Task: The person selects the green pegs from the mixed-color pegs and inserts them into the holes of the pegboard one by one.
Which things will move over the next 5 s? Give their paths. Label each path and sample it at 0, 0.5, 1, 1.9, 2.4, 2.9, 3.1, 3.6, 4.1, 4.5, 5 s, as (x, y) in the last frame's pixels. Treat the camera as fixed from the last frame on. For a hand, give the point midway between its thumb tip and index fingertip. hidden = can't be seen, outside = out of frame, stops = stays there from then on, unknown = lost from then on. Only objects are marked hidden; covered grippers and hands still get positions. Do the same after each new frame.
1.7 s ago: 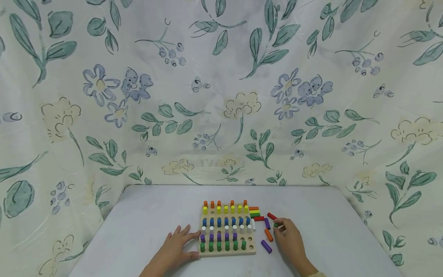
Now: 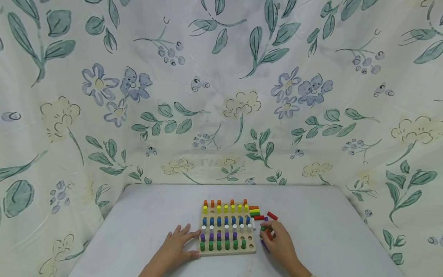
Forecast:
green peg: (264, 229) (261, 231) (257, 235) (253, 240) (253, 242) stops
right hand: (249, 227) (246, 229) (243, 232) (238, 238) (238, 240) (238, 238) (240, 234) (246, 228) (248, 223) (249, 221) (249, 218)

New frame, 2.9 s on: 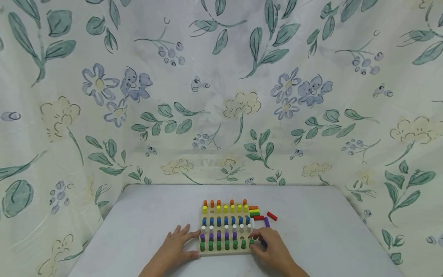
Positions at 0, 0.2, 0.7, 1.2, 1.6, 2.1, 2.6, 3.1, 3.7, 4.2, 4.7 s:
right hand: (238, 238) (240, 234) (246, 228) (248, 223) (249, 221) (249, 218) (248, 215) (246, 214) stops

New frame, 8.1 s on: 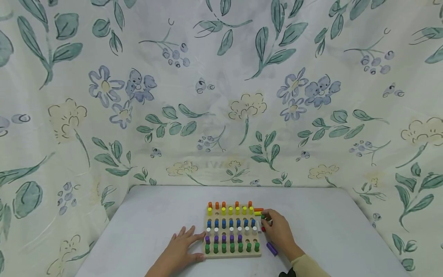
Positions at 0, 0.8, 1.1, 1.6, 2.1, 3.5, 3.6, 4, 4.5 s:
green peg: (267, 218) (264, 220) (263, 222) (264, 224) (262, 228) (257, 236) stops
right hand: (250, 216) (248, 219) (248, 221) (248, 223) (247, 226) (242, 235) stops

